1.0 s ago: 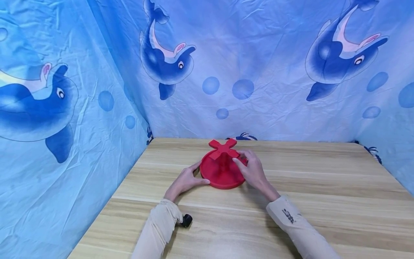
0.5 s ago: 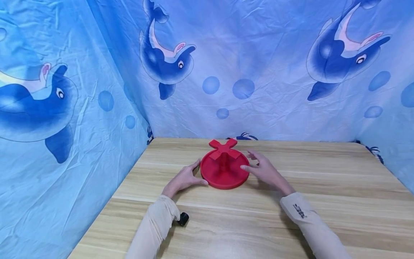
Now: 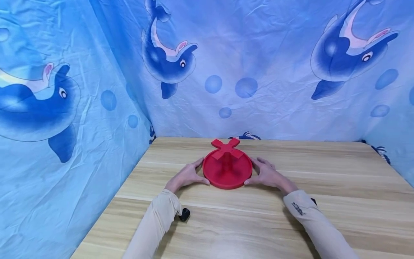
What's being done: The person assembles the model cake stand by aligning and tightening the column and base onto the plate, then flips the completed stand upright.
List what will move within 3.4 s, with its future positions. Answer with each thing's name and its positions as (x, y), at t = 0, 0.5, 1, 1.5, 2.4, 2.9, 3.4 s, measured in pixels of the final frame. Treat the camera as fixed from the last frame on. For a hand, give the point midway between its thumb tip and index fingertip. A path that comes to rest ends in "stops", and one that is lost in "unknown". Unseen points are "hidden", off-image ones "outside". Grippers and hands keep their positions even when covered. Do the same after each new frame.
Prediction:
red model cake stand: (227, 165) (227, 166) (233, 153) (244, 155) (247, 158) stops
left hand: (204, 170) (205, 170) (209, 158) (217, 151) stops
right hand: (244, 170) (244, 170) (253, 160) (264, 150) (270, 151) (272, 152) (273, 154)

